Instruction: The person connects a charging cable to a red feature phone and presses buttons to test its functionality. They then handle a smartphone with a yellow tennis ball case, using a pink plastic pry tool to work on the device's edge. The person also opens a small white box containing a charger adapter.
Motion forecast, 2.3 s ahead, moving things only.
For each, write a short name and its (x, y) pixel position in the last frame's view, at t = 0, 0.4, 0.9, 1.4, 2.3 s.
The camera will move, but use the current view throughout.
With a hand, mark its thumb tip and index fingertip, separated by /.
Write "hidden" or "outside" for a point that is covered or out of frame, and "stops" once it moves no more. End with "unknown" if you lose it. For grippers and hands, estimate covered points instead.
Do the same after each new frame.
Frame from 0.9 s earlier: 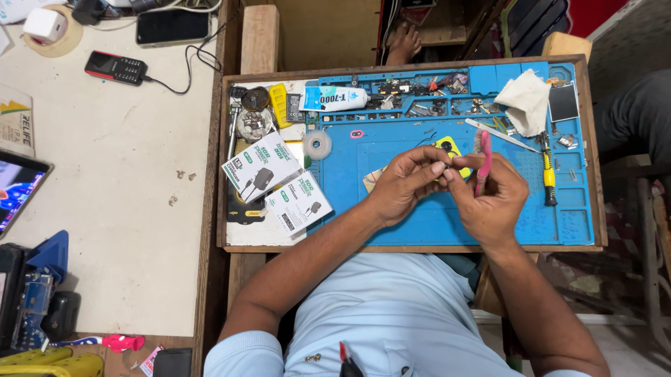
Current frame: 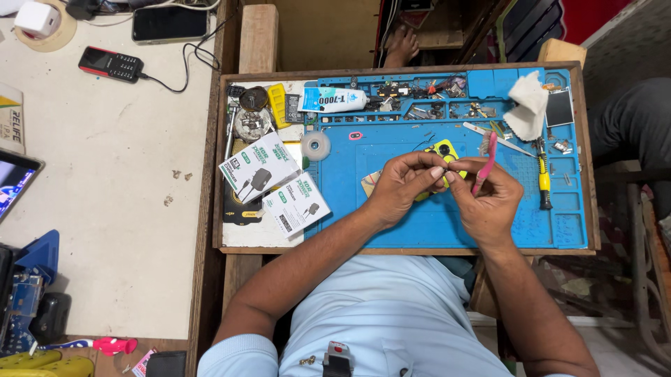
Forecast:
pink brush tool: (486, 163) (488, 163) (480, 167) (478, 170) (450, 168)
left hand: (436, 171)/(444, 165) (433, 172)/(442, 167) (431, 179)/(438, 177) (433, 180)/(438, 179) (419, 186)/(418, 174)
right hand: (450, 174)/(456, 164) (449, 174)/(452, 164) (446, 183)/(450, 176) (446, 185)/(449, 177) (437, 186)/(443, 175)

